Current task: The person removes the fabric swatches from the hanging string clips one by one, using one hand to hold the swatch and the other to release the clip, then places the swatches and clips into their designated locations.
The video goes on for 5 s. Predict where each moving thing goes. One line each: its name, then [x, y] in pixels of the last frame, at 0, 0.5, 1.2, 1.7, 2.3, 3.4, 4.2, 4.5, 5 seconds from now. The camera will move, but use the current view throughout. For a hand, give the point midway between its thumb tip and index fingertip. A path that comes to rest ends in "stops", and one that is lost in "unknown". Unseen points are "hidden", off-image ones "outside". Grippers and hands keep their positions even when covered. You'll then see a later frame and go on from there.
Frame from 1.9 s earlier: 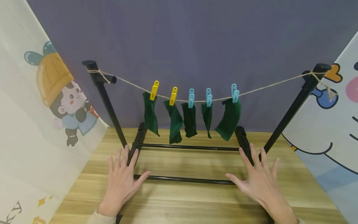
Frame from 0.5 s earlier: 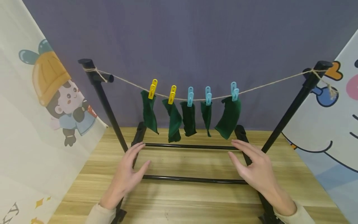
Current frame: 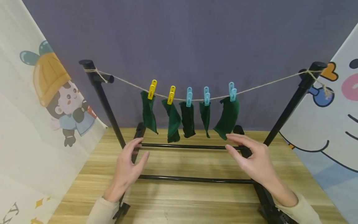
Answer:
left hand: [146, 146] [145, 139] [146, 136] [147, 133] [145, 126] [147, 109] [150, 100] stops
right hand: [230, 143] [225, 134] [217, 122] [215, 116] [205, 108] [188, 93] [169, 84] [161, 85] [157, 83]

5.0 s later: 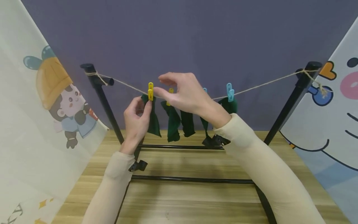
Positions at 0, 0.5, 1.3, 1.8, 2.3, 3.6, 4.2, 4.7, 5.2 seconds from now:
dark green fabric swatch: [153, 118] [151, 116] [147, 116] [145, 116] [145, 117] [142, 117] [142, 118] [143, 120] [142, 122]
yellow clothespin: [150, 91] [151, 93] [153, 94] [153, 94] [154, 94] [157, 90] [161, 88] [161, 89] [165, 89]
left hand: [151, 101] [149, 100] [147, 100] [145, 100] [146, 100] [142, 100] [142, 103] [142, 106] [142, 109]
right hand: [156, 85] [150, 83] [152, 92] [154, 93] [154, 94] [161, 89] [165, 87] [167, 89] [171, 89]

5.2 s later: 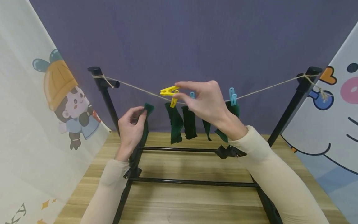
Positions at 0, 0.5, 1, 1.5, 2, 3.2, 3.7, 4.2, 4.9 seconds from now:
dark green fabric swatch: [146, 124] [146, 125] [146, 127] [146, 130] [148, 133] [147, 139] [148, 141] [146, 147] [147, 156]
yellow clothespin: [169, 91] [171, 94] [174, 99] [178, 108] [183, 117] [192, 132] [198, 137] [202, 144] [212, 154]
left hand: [146, 111] [146, 112] [147, 113] [146, 117] [149, 121] [148, 127] [149, 129] [148, 134] [152, 144]
right hand: [175, 91] [177, 94] [180, 100] [184, 111] [191, 120] [199, 136] [206, 142] [210, 149] [219, 158]

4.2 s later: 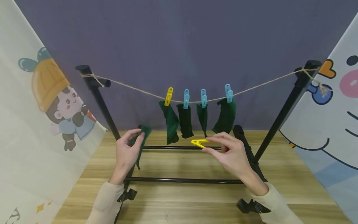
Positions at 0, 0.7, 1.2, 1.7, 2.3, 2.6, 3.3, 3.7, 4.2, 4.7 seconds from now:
dark green fabric swatch: [141, 147] [143, 156] [145, 165] [143, 170] [143, 176] [144, 181] [145, 187] [145, 193] [143, 200] [142, 199]
yellow clothespin: [199, 143] [209, 152] [217, 158] [219, 164] [220, 172] [221, 178] [224, 192] [224, 196] stops
left hand: [144, 134] [147, 144] [149, 151] [147, 156] [146, 163] [146, 169] [148, 175] [151, 182] [149, 192] [147, 190]
right hand: [207, 147] [217, 156] [225, 161] [227, 168] [227, 176] [229, 182] [230, 194] [232, 199] stops

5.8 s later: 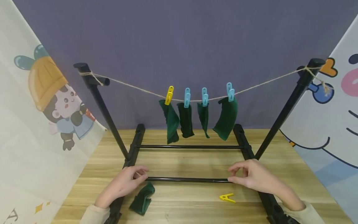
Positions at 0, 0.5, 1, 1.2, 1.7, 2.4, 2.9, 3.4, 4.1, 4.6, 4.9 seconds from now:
left hand: [149, 175] [150, 170] [154, 166] [155, 165] [154, 163] [159, 153] [163, 137] [166, 122] [171, 111] [169, 108] [169, 107]
right hand: [230, 178] [229, 171] [227, 165] [225, 163] [221, 157] [220, 145] [219, 130] [215, 117] [195, 99] [176, 90] [172, 90]

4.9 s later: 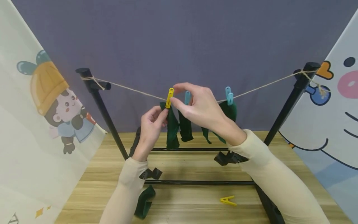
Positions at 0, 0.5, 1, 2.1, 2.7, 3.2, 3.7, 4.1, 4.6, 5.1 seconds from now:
dark green fabric swatch: [172, 126] [165, 128] [167, 128] [165, 128] [164, 128] [164, 130] [166, 134] [166, 136] [165, 138] [165, 141]
yellow clothespin: [169, 98] [169, 101] [169, 103] [172, 100] [177, 96] [177, 99] [178, 105] [181, 110] [182, 116] [183, 124]
left hand: [169, 110] [168, 111] [166, 111] [164, 112] [164, 114] [163, 115] [165, 120] [166, 122] [164, 125] [165, 128]
right hand: [172, 93] [171, 98] [172, 101] [178, 99] [183, 95] [184, 99] [187, 106] [190, 111] [191, 119] [192, 126]

